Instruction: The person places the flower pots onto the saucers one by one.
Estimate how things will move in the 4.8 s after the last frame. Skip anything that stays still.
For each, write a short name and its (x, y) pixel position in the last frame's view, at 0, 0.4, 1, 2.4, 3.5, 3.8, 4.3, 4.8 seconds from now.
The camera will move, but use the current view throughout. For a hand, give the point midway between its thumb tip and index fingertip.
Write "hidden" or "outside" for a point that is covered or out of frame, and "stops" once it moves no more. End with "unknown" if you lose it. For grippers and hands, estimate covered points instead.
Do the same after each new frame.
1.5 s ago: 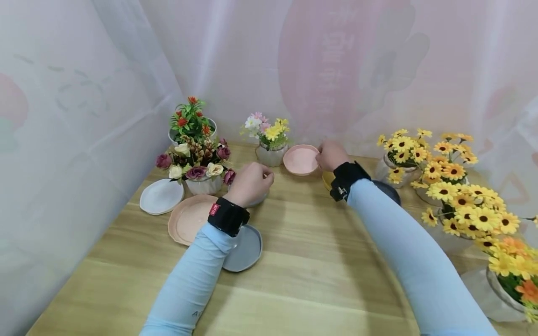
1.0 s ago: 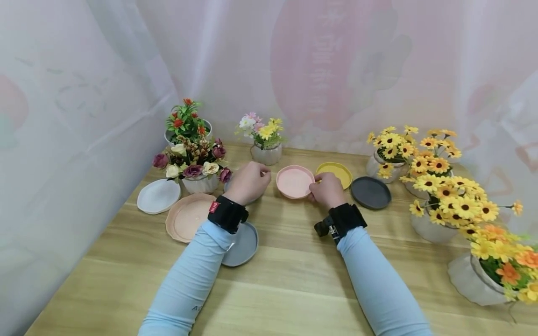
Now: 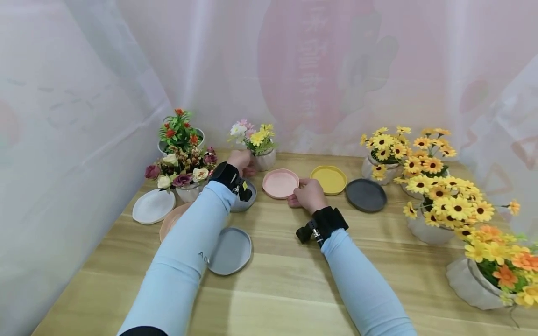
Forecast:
pot of pink, white and yellow flowers: (261, 149) (261, 149) (263, 144) (272, 161) stops
left hand: (243, 154) (247, 148) (250, 137) (259, 153) (269, 182) (299, 186) (304, 177) (299, 176)
right hand: (289, 185) (288, 184) (288, 182) (280, 181) (323, 186) (344, 193) (358, 189) (370, 180)

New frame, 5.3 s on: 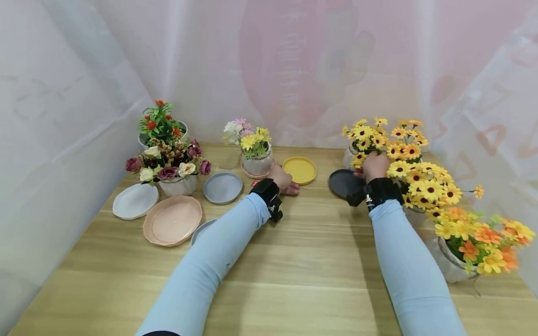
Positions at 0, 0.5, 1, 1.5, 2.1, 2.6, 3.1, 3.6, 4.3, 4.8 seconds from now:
pot of yellow daisies: (363, 146) (359, 147) (350, 142) (329, 131) (303, 147) (300, 153) stops
left hand: (278, 171) (278, 172) (280, 170) (281, 170) (281, 171) (278, 171) (278, 170) (276, 169) (295, 190) (305, 195)
right hand: (370, 153) (368, 151) (354, 148) (333, 138) (308, 151) (306, 155) (305, 153) (306, 153) (348, 187) (349, 198)

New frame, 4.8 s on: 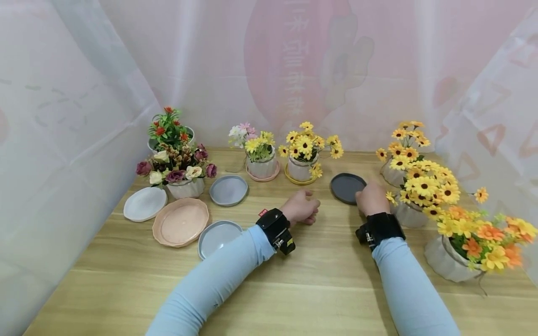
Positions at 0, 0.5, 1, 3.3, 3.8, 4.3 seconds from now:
dark gray saucer: (348, 188) (348, 184) (346, 173) stops
pot of orange-yellow daisies: (403, 156) (403, 156) (403, 156) hidden (399, 149) (377, 140)
left hand: (309, 197) (316, 191) (325, 185) (323, 176) (325, 179) (327, 182)
right hand: (352, 200) (353, 196) (351, 187) unknown

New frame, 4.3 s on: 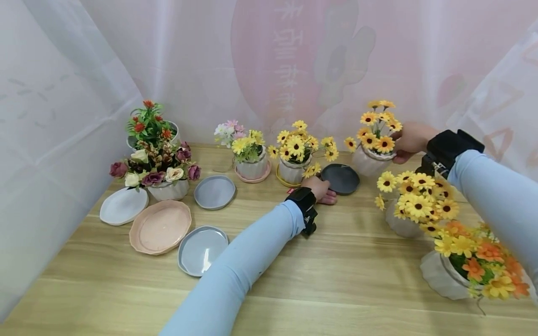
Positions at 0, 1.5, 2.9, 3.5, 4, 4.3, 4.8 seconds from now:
pot of orange-yellow daisies: (375, 143) (342, 161) stops
left hand: (321, 185) (321, 184) (310, 183) (229, 183) (204, 200) (202, 198) (208, 203)
right hand: (382, 146) (349, 159) (405, 132) (298, 199) (228, 228) (217, 233) (225, 234)

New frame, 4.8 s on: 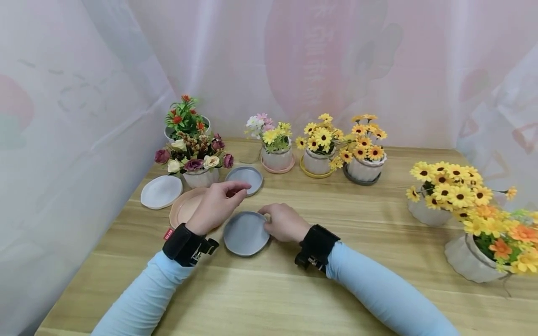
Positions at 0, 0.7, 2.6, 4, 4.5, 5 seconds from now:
larger glossy gray saucer: (246, 233) (321, 199) (360, 200) (363, 202) (361, 202) (363, 208)
pot of orange and yellow flowers: (488, 247) (488, 247) (488, 247) hidden hidden (379, 187)
left hand: (243, 188) (283, 194) (334, 193) (336, 196) stops
right hand: (256, 218) (331, 193) outside unknown

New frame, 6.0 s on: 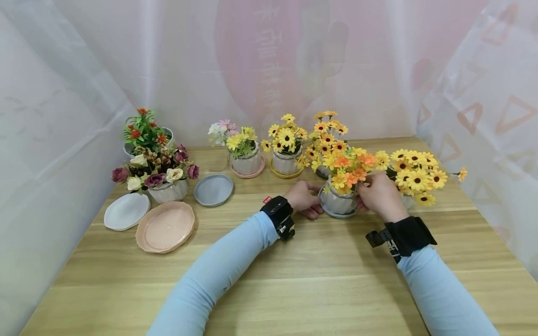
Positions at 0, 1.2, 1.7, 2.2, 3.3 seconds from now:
small gray saucer: (214, 189) (214, 189) (214, 189) (215, 191) (279, 198)
left hand: (315, 195) (231, 198) (202, 194) (199, 190) (254, 193)
right hand: (349, 187) (274, 195) (230, 189) (225, 189) (288, 194)

